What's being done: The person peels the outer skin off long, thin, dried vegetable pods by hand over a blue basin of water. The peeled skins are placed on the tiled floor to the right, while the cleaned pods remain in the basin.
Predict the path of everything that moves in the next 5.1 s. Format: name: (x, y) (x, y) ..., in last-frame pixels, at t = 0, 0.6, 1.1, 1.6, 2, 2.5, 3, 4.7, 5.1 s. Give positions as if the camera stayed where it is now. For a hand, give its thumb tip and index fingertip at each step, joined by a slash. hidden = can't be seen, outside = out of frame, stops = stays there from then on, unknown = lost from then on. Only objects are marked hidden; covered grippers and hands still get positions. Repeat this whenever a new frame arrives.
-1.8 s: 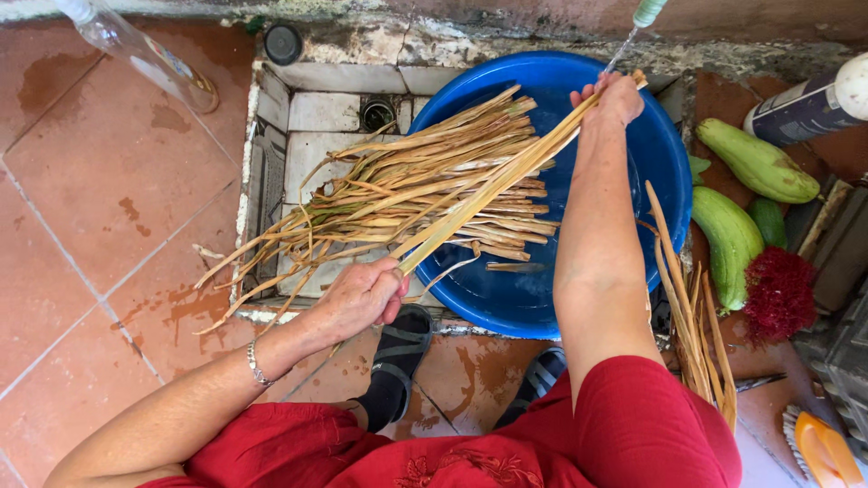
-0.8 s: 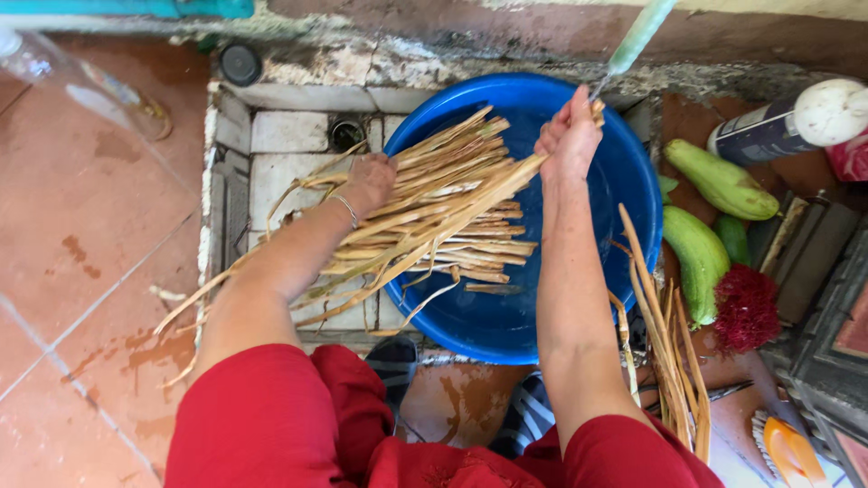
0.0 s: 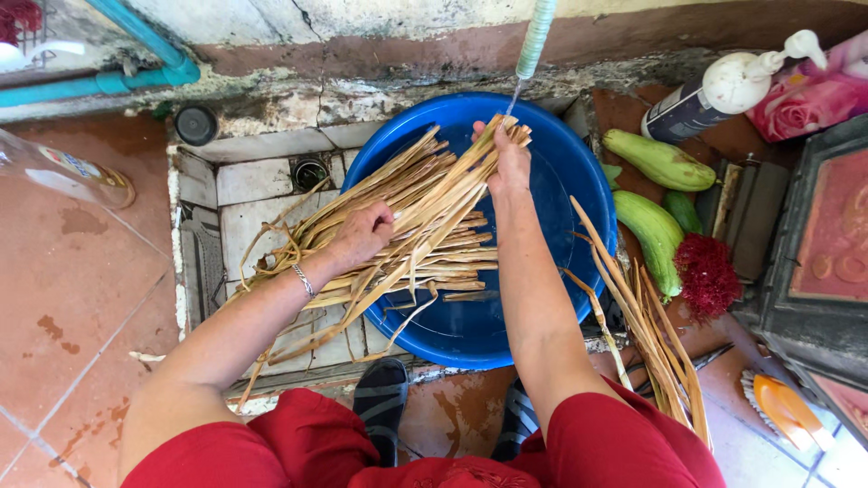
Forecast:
bunch of dried tan stalks: (431, 221) (437, 215) (435, 212) (437, 220) (425, 220) (457, 203) (454, 202) (383, 190) (455, 206)
left hand: (391, 227)/(391, 222) (491, 119)/(485, 108) (495, 106)/(489, 121) (489, 128)/(488, 151) (470, 153)/(472, 179) (408, 253)/(411, 274) (319, 307)/(321, 314) outside (484, 217)/(492, 183)
right hand: (499, 111)/(487, 106) (503, 101)/(488, 90) (504, 89)/(483, 92) (503, 77)/(488, 89) (508, 79)/(496, 84) (557, 89)/(543, 91) (590, 75)/(575, 83) (466, 80)/(459, 81) (579, 70)/(561, 78)

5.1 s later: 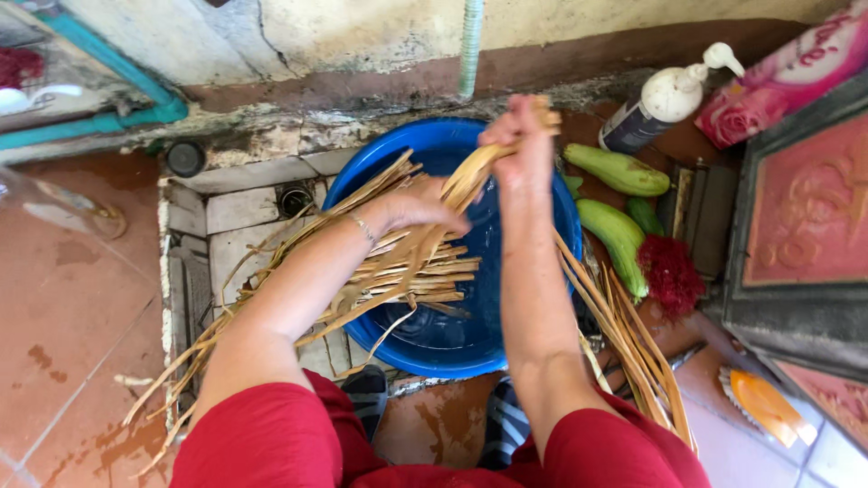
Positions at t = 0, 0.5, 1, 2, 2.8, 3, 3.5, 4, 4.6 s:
bunch of dried tan stalks: (434, 224) (487, 154) (497, 205) (517, 171) (716, 325) (696, 374) (640, 368) stops
left hand: (459, 232)/(467, 200) (407, 138)/(390, 137) (440, 223)/(452, 189) (425, 200)/(423, 195) (411, 211)/(409, 206) (398, 216)/(396, 211) (373, 216)/(368, 202) (398, 199)/(395, 188) (461, 154)/(466, 157)
right hand: (536, 92)/(520, 100) (621, 162)/(615, 161) (501, 289)/(498, 276) (550, 217)/(546, 217) outside outside outside (528, 254)/(532, 248) (468, 133)/(451, 131)

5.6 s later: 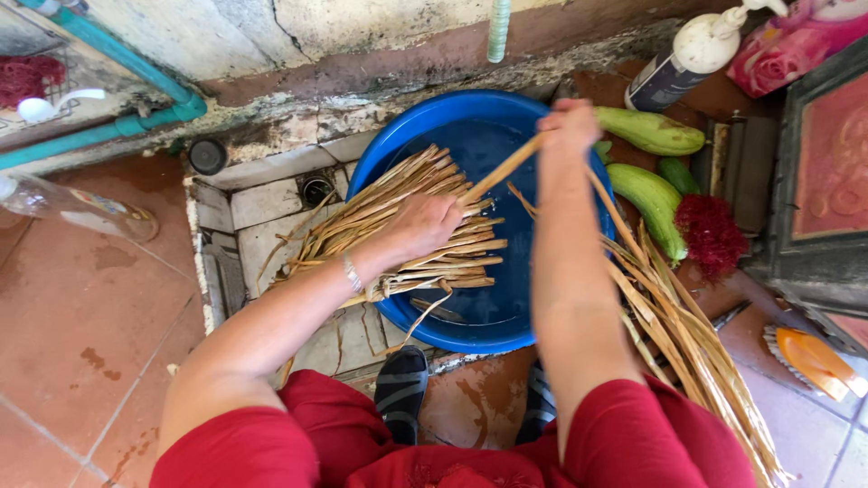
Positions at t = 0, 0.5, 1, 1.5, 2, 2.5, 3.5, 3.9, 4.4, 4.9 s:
bunch of dried tan stalks: (468, 198) (460, 216) (466, 212) (458, 213) (469, 224) (452, 171) (462, 166) (475, 179) (482, 201) (511, 210)
left hand: (456, 206)/(448, 222) (420, 243)/(410, 257) (360, 267)/(357, 269) (370, 209)/(372, 205) (388, 187)/(385, 182) (447, 151)/(442, 141) (484, 151)/(480, 171) (469, 190)/(462, 212) (420, 239)/(422, 253) (377, 201)/(373, 205)
right hand: (581, 87)/(569, 91) (625, 102)/(617, 102) (662, 110)/(645, 112) (533, 97)/(521, 102) (490, 137)/(482, 143) (484, 80)/(479, 71) (525, 66)/(518, 70) (584, 74)/(577, 69) (654, 96)/(651, 94) (603, 95)/(591, 106)

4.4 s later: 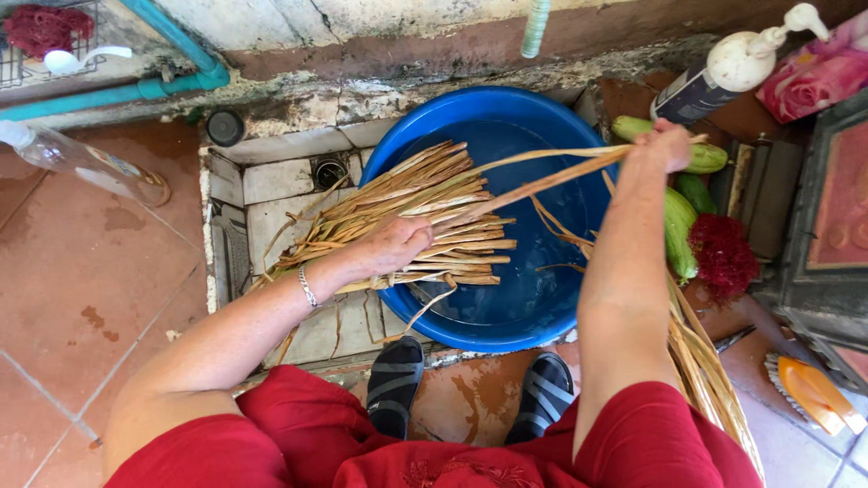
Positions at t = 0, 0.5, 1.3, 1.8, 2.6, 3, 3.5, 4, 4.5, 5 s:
bunch of dried tan stalks: (495, 201) (523, 213) (496, 223) (483, 193) (484, 188) (479, 190) (482, 193) (497, 167) (520, 199) (550, 193)
left hand: (430, 232)/(430, 246) (388, 191)/(384, 195) (452, 166)/(451, 172) (507, 112)/(500, 116) (502, 133)/(499, 146) (504, 114)/(500, 144) (508, 134)/(507, 153) (502, 161)/(499, 188) (460, 224)/(453, 246) (426, 233)/(419, 251)
right hand: (679, 112)/(676, 109) (628, 106)/(614, 116) (527, 124)/(513, 124) (517, 88)/(496, 83) (523, 84)/(501, 89) (516, 92)/(497, 93) (531, 91)/(510, 100) (567, 79)/(549, 83) (675, 129)/(665, 121) (759, 128)/(741, 120)

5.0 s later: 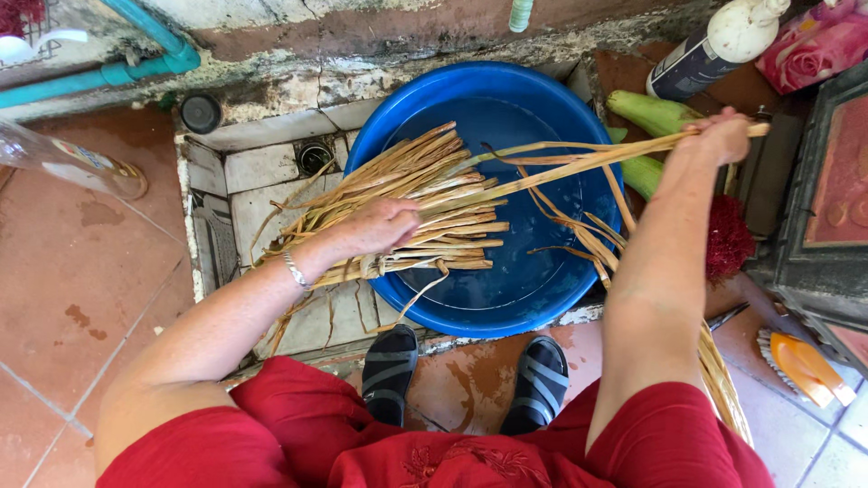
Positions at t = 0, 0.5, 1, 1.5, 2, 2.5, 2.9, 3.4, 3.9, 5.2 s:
bunch of dried tan stalks: (542, 174) (591, 133) (537, 160) (555, 225) (507, 156) (528, 141) (543, 137) (611, 111) (622, 114) (656, 115)
left hand: (416, 218)/(410, 237) (385, 180)/(387, 168) (392, 174)/(395, 167) (407, 161)/(403, 160) (458, 145)/(461, 152) (529, 85)/(529, 89) (563, 62)/(565, 94) (549, 139)/(544, 165) (488, 176)/(482, 196) (392, 173)/(391, 176)
right hand: (757, 99)/(740, 91) outside/(836, 70) (518, 147)/(512, 139) (504, 220)/(504, 214) (516, 88)/(513, 89) (542, 66)/(525, 61) (584, 7)/(571, 21) outside outside outside

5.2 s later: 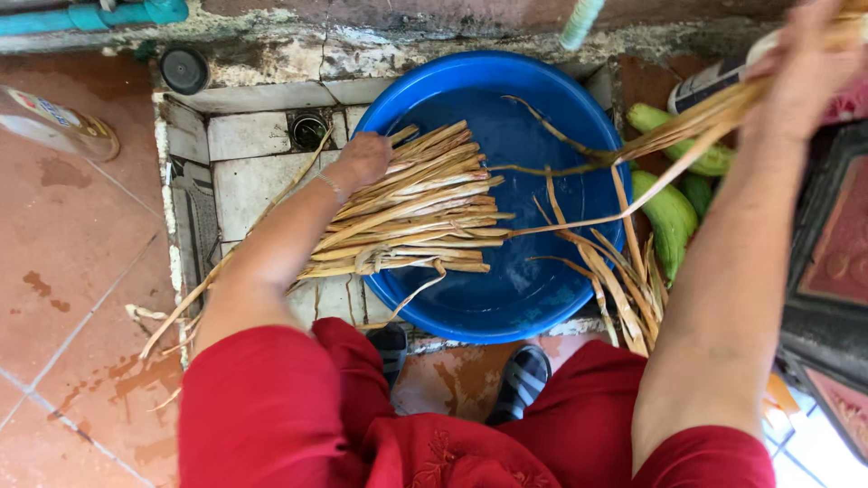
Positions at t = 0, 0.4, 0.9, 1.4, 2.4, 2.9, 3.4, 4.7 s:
bunch of dried tan stalks: (671, 133) (567, 172) (531, 149) (538, 145) (607, 145) (604, 156) (599, 169) (646, 115)
left hand: (390, 154)/(388, 157) (402, 148)/(394, 145) (521, 112)/(518, 94) (560, 75)/(565, 74) (554, 180)/(547, 202) (522, 208)/(514, 231) (480, 230)/(476, 254) (402, 146)/(392, 99)
right hand: outside/(806, 10) (540, 108)/(553, 96) (546, 62)/(538, 63) (583, 40)/(566, 45) (706, 71)/(682, 74) (723, 73)/(697, 81) (741, 87)/(721, 93) (829, 40)/(855, 41)

